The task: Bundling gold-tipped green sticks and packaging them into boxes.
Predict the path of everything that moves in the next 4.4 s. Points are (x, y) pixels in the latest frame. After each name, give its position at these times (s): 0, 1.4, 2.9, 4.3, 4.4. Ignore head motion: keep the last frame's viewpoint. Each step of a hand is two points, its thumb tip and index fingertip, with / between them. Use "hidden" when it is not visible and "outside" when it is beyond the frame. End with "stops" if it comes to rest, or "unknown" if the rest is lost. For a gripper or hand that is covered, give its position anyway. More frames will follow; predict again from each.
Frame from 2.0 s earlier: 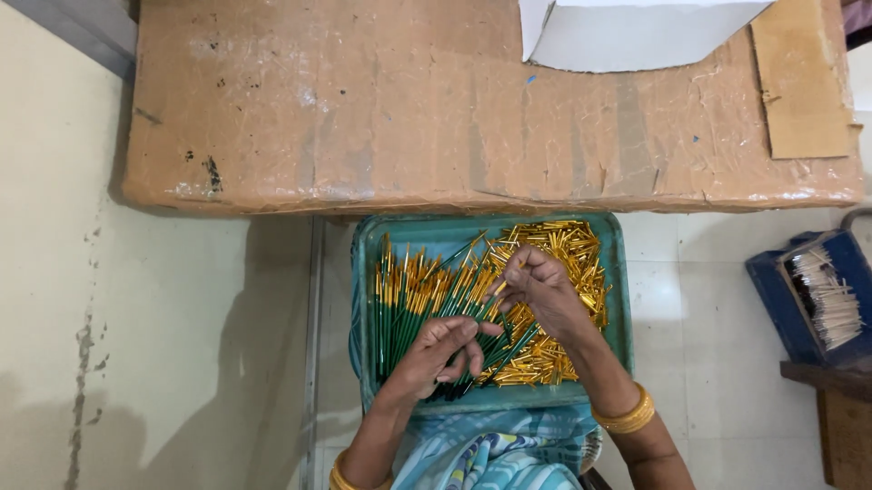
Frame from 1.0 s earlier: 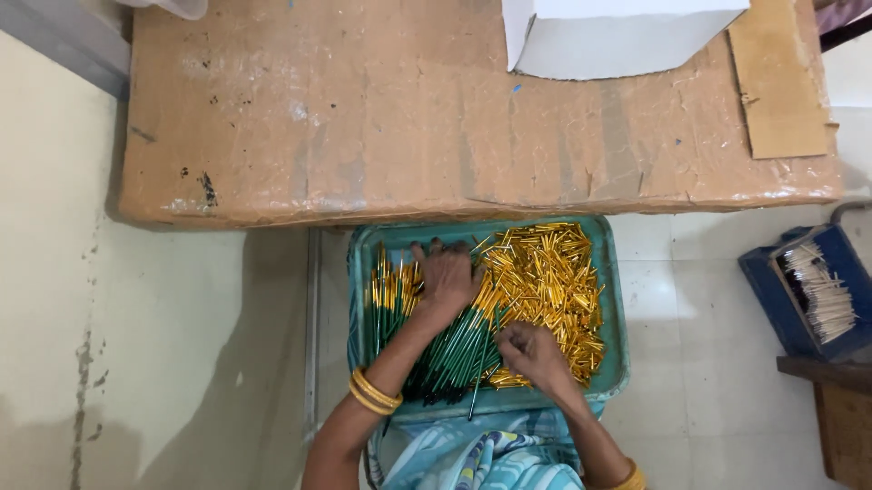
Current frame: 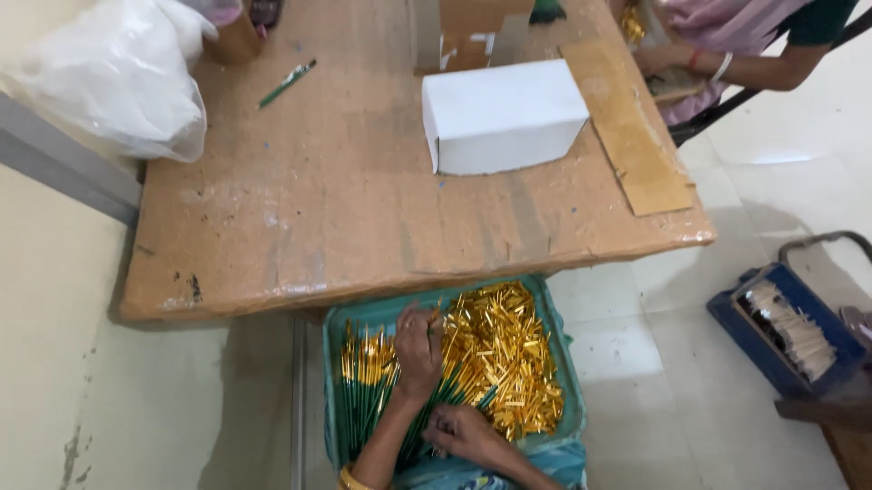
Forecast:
large bundle of gold-tipped green brushes: (384, 392) (409, 380) (371, 388) (396, 388) (400, 391)
left hand: (436, 319)/(434, 318) (385, 382)/(375, 355) (358, 452)/(335, 431) (419, 395)/(350, 365) (416, 398)/(349, 364)
right hand: (427, 435)/(438, 439) (426, 427)/(435, 427) (390, 300)/(377, 306) (433, 374)/(420, 364) (443, 402)/(431, 391)

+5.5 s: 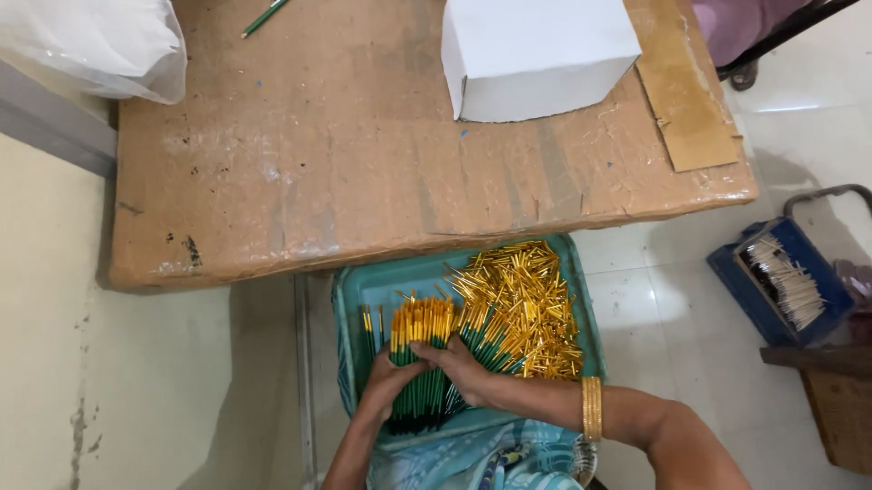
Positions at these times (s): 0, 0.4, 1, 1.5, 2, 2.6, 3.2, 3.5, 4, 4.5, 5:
large bundle of gold-tipped green brushes: (421, 357) (422, 352) (413, 337) (409, 343) (410, 341) (408, 308) (445, 143) (493, 113) (495, 111) hidden hidden
smaller bundle of gold-tipped green brushes: (484, 340) (484, 340) (484, 340) (484, 340) (484, 340) (484, 340) (484, 340) (484, 340) (484, 340) (484, 340) (416, 327)
left hand: (429, 364)/(421, 337) (426, 366)/(410, 336) (423, 353)/(381, 327) (417, 350)/(365, 316) (418, 356)/(414, 341) (420, 346)/(403, 313) (446, 189)/(413, 131) (489, 164)/(469, 104) (486, 171)/(474, 126) (465, 247)/(457, 211) (418, 329)/(367, 299)
right hand: (415, 345)/(419, 339) (417, 350)/(426, 335) (426, 359)/(428, 330) (417, 351)/(430, 330) (405, 342)/(401, 337) (411, 331)/(410, 305) (446, 188)/(446, 149) (507, 138)/(455, 138) (490, 132)/(463, 136) (508, 199)/(515, 158) (475, 362)/(461, 353)

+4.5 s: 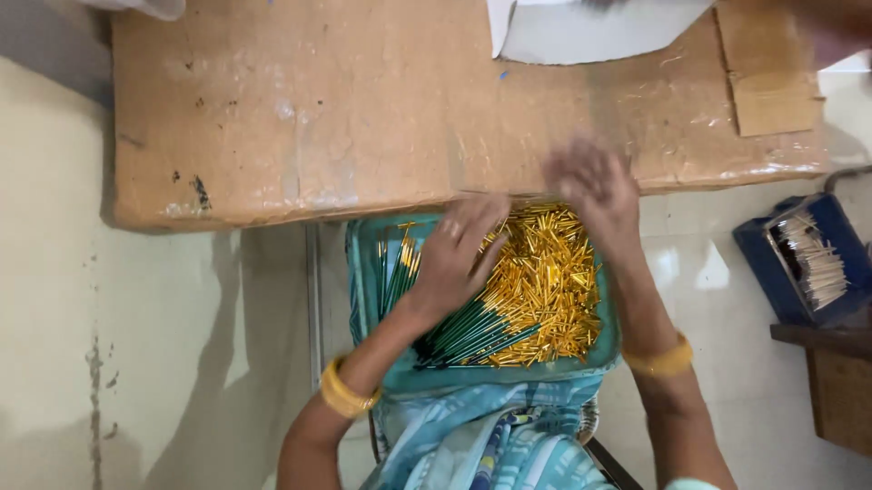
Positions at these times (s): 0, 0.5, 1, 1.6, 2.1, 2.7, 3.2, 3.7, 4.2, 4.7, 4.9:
smaller bundle of gold-tipped green brushes: (466, 324) (427, 313) (410, 299) (426, 298) (423, 292) (440, 302) (455, 346) (462, 345) (452, 312) (446, 332) (451, 334)
left hand: (501, 239)/(498, 201) (436, 311)/(384, 275) (438, 323)/(385, 272) (441, 315)/(392, 264) (442, 299)/(384, 257) (457, 309)/(439, 286) (473, 333)/(445, 301) (478, 332)/(463, 302) (465, 325)/(454, 289) (455, 346)/(458, 326) (458, 353)/(456, 330)
right hand: (556, 189)/(571, 142) (493, 352)/(479, 342) (446, 317)/(435, 310) (477, 380)/(462, 381) (487, 322)/(469, 314) (441, 301)/(439, 291) (445, 359)/(458, 298) (445, 359)/(459, 300) (447, 339)/(446, 295) (466, 326)/(457, 320) (465, 342)/(464, 325)

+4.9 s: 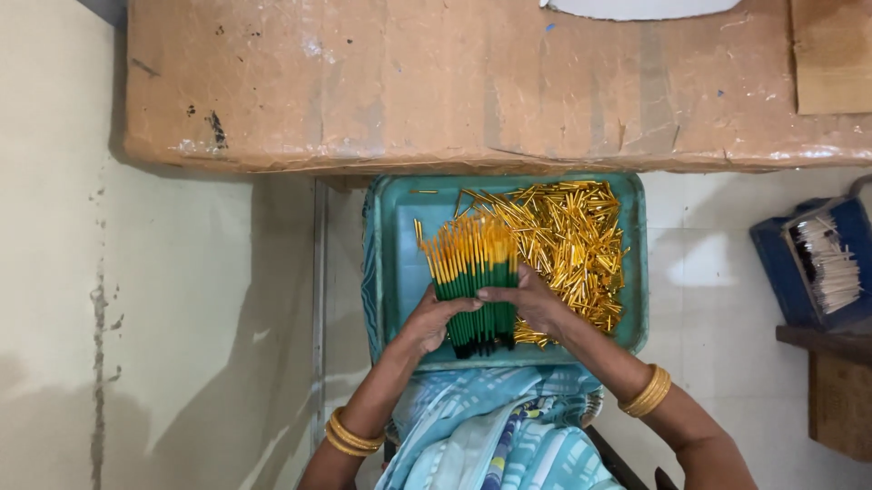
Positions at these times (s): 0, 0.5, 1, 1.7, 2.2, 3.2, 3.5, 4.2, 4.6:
smaller bundle of gold-tipped green brushes: (474, 283) (488, 290) (495, 289) outside outside hidden hidden hidden hidden
left hand: (475, 306)/(474, 283) (476, 298)/(483, 286) (494, 306)/(493, 277) (615, 9)/outside (715, 21)/outside (871, 2)/outside (713, 97)/(723, 42) outside outside
right hand: (483, 296)/(482, 279) (494, 316)/(495, 288) (487, 318)/(489, 292) (571, 24)/outside (635, 49)/(655, 4) outside outside outside outside

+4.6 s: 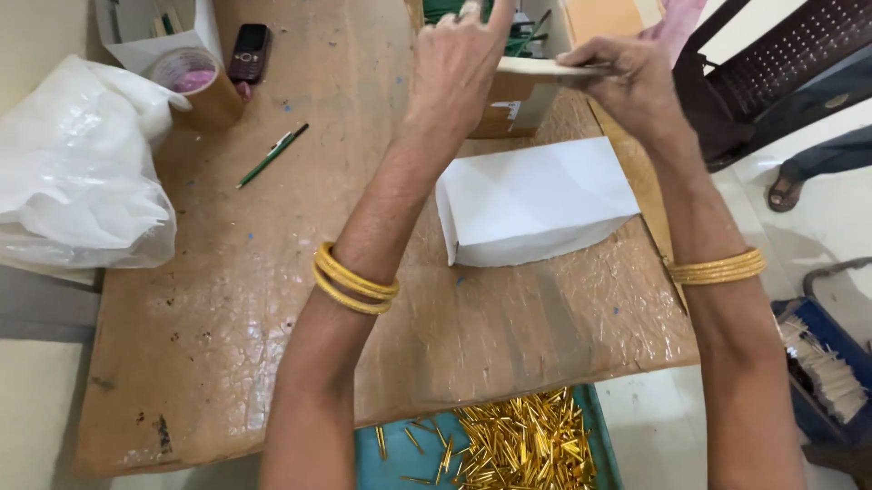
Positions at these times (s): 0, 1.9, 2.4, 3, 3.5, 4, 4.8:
bundle of green sticks with bare tips: (518, 24) hidden hidden (539, 106) (685, 314) (695, 325) (514, 352)
brown cardboard box with flaps: (511, 75) (517, 94) (522, 86) (468, 125) stops
single green stick: hidden hidden hidden hidden (579, 413) (552, 431) (466, 449)
left hand: (466, 66)/(485, 23) (461, 156)/(470, 104) (470, 130)/(476, 82) (426, 206)/(444, 192) (468, 400)/(468, 367) (514, 486)/(542, 467) (469, 445)/(448, 399)

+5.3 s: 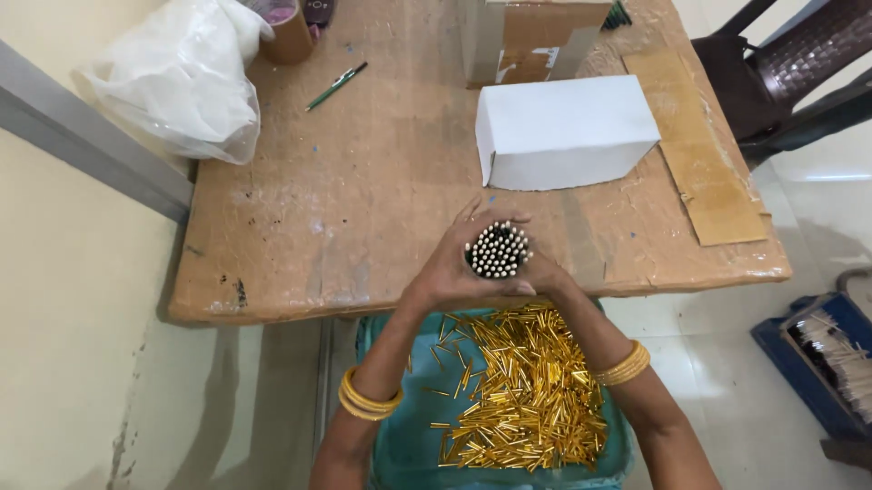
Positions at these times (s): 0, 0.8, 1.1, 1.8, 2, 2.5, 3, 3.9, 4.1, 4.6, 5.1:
bundle of green sticks with bare tips: (499, 253) (388, 353) (430, 456) (446, 410) (462, 401) (475, 401) (466, 398) (469, 408) (470, 412) (474, 414) (456, 408)
left hand: (524, 292)/(525, 227) (414, 363)/(413, 333) (449, 465)/(449, 439) (469, 435)/(467, 414) (482, 421)/(479, 395) (494, 410)/(492, 385) (489, 408)/(482, 390) (489, 422)/(484, 397) (489, 426)/(485, 402) (489, 426)/(482, 410) (473, 418)/(471, 400)
right hand: (489, 277)/(482, 230) (462, 379)/(443, 378) (387, 404)/(383, 346) (477, 449)/(454, 429) (491, 406)/(483, 386) (500, 392)/(494, 380) (508, 418)/(497, 403) (486, 407)/(489, 408) (489, 411)/(493, 411) (489, 412)/(492, 413) (501, 424)/(495, 416)

